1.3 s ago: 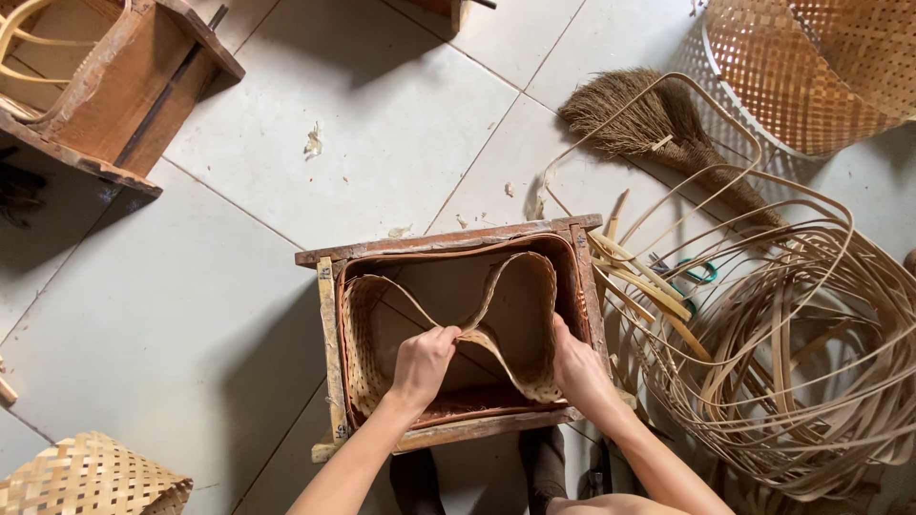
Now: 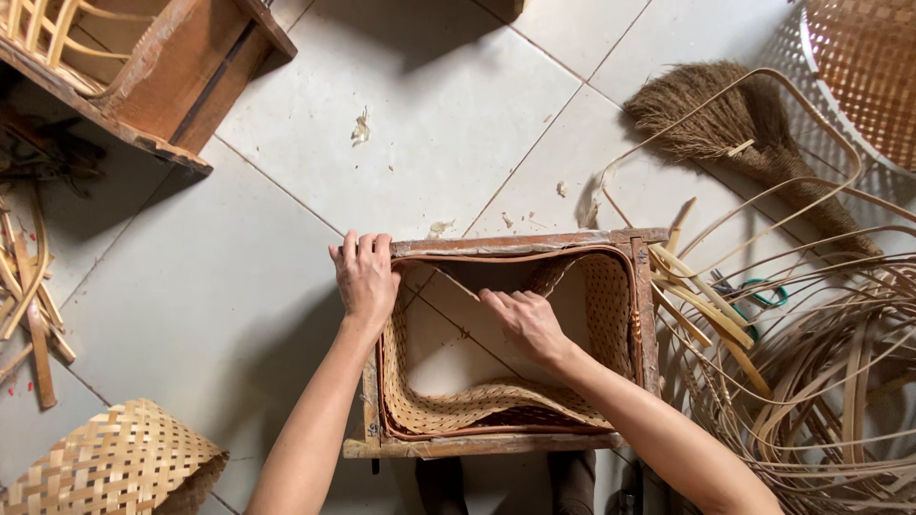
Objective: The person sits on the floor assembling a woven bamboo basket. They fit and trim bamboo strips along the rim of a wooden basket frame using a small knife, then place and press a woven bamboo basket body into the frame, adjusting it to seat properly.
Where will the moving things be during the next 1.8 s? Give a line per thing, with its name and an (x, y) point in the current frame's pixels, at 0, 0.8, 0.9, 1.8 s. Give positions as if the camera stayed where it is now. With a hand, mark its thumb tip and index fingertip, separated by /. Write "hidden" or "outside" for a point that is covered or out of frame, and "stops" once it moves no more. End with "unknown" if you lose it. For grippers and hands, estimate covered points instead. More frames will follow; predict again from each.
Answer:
woven bamboo basket body: (504, 343) (505, 347) (502, 348) (477, 363)
left hand: (391, 270)/(387, 231) (388, 420)/(382, 427) (387, 418)/(380, 426) (492, 412)/(512, 395)
right hand: (503, 306)/(481, 285) (526, 415)/(500, 399) (524, 417)/(500, 403) (611, 452)/(613, 418)

